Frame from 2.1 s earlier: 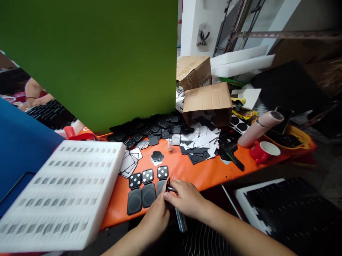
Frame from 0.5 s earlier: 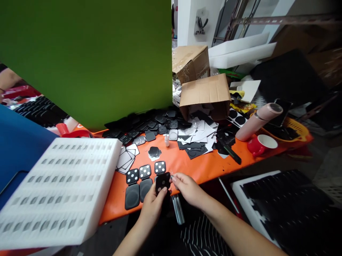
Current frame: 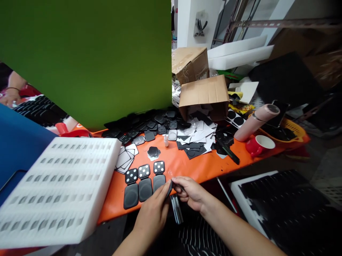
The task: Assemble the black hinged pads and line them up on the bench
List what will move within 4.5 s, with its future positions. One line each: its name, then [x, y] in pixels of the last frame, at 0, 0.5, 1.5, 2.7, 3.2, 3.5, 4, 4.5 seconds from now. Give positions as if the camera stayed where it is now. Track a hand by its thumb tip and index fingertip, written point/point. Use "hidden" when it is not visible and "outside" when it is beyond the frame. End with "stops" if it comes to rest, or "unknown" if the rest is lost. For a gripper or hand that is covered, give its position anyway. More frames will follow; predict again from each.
black hinged pad: [169, 189] [164, 188] [161, 185] [171, 177] [167, 176] [168, 172] stops
black hinged pad: hidden hidden hidden hidden hidden hidden [130, 132] [124, 137]
small metal blade tool: [175, 184] [167, 181] hidden hidden hidden [183, 160] stops
left hand: [165, 201]/[173, 182] [167, 191]/[169, 179] [162, 188]/[166, 181] [167, 176]/[168, 168] [165, 187]/[164, 172] [159, 177]/[158, 163] [135, 135]/[132, 129] [118, 139]/[121, 137]
right hand: [174, 179]/[176, 187] [169, 184]/[168, 189] [166, 183]/[168, 194] [177, 174]/[179, 179] [170, 171]/[172, 170] [180, 162]/[179, 160] stops

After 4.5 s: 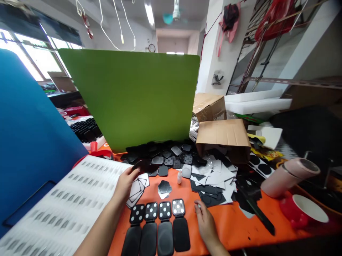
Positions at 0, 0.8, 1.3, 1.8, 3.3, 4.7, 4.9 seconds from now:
black hinged pad: [143, 166] outside [165, 242] [173, 234] [174, 232] [171, 245] [170, 245]
small metal blade tool: [198, 206] [200, 208] [176, 237] hidden [176, 248] [182, 234] [181, 233]
left hand: [139, 168]/[141, 166] [149, 240]/[161, 246] outside/[170, 229] [172, 251]/[173, 224] [179, 249]/[178, 221] [177, 244]/[180, 240] [174, 238]/[175, 232]
right hand: [197, 206]/[194, 203] [200, 209]/[197, 201] [174, 240]/[169, 237] [171, 248]/[173, 239] [171, 247]/[174, 254] [183, 229]/[179, 243] [183, 233]/[180, 242]

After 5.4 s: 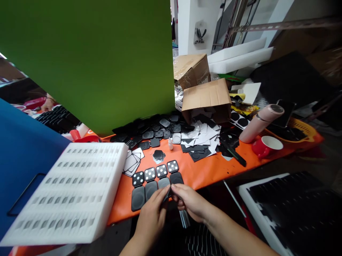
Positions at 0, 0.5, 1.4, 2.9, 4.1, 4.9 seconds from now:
black hinged pad: [167, 196] [165, 193] [169, 185] [171, 192] [179, 171] [179, 171]
small metal blade tool: [176, 184] [178, 187] [173, 189] [186, 190] [200, 160] [200, 159]
left hand: [165, 203]/[172, 186] [167, 191]/[168, 185] [170, 196]/[172, 182] [174, 193]/[175, 188] [162, 157]/[162, 149] [133, 142]/[138, 141]
right hand: [173, 185]/[174, 196] [179, 178]/[173, 188] [169, 190]/[171, 193] [184, 181]/[185, 190] [199, 162]/[198, 157] [199, 161]/[198, 156]

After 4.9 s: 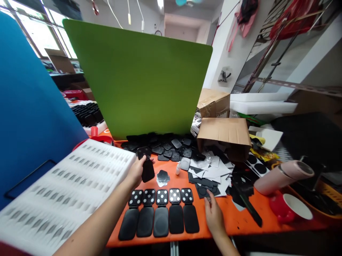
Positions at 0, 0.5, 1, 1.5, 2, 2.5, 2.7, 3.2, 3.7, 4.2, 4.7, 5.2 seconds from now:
black hinged pad: [146, 164] [164, 213] [177, 224] [174, 222] [175, 219] [176, 219] [177, 219] [168, 222] [172, 241] [170, 228] [170, 240] [159, 226]
small metal blade tool: [208, 197] [182, 209] [180, 217] [177, 225] [178, 231] [178, 231] [179, 234] [177, 217] hidden hidden hidden [169, 234]
left hand: [147, 157]/[151, 157] [166, 230]/[172, 213] [179, 239]/[179, 209] [179, 240]/[184, 219] [182, 247]/[185, 218] [181, 242]/[182, 210] [186, 241]/[187, 223] [172, 225]/[174, 214] [168, 251]/[180, 228] [168, 244]/[174, 222] [167, 253]/[175, 231] [163, 221]/[164, 221]
right hand: [206, 199]/[206, 192] [183, 214]/[180, 209] [173, 234]/[177, 228] [176, 228]/[175, 233] [173, 232]/[177, 242] [174, 233]/[176, 241] [172, 230]/[176, 240] [179, 219]/[176, 229] [181, 224]/[182, 237] [173, 233]/[172, 239] [169, 235]/[172, 250] [171, 231]/[167, 243]

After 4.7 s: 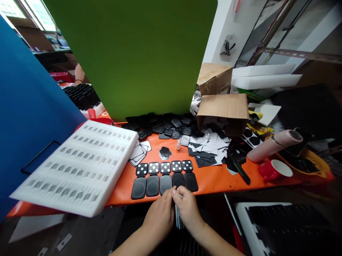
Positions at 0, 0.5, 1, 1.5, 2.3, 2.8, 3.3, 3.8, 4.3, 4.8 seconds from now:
black hinged pad: [174, 195] [164, 186] [170, 195] [185, 196] [190, 183] [195, 178] [202, 174] stops
small metal blade tool: hidden [173, 190] hidden hidden hidden [209, 177] [214, 171] [219, 167] [250, 216] [220, 224]
left hand: [172, 203]/[178, 189] [167, 181]/[168, 182] [172, 195]/[177, 189] [185, 202]/[191, 195] [193, 177]/[191, 175] [196, 169]/[196, 170] [202, 196]/[202, 177] [195, 188]/[199, 176] [190, 191]/[194, 182] [167, 201]/[168, 195]
right hand: [173, 191]/[176, 200] [175, 187]/[172, 196] [179, 187]/[179, 198] [191, 186]/[193, 197] [208, 162]/[206, 158] [204, 172]/[203, 178] [204, 170]/[206, 173] [219, 167]/[218, 162] [251, 217]/[246, 211] [198, 234]/[194, 223]

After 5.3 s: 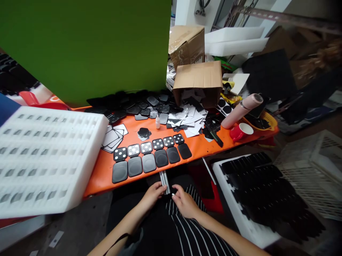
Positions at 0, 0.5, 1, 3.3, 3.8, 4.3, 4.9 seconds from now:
black hinged pad: hidden hidden hidden [123, 127] [143, 187] [148, 175] [154, 175]
small metal blade tool: [173, 195] [170, 196] [169, 189] hidden [166, 167] [151, 170] hidden
left hand: [167, 185]/[169, 186] [167, 186]/[168, 188] [169, 186]/[168, 186] [118, 129]/[109, 127] [101, 197]/[138, 185] [151, 188]/[153, 168] [146, 190]/[149, 167]
right hand: [175, 197]/[172, 188] [171, 200]/[170, 190] [171, 194]/[165, 191] unknown

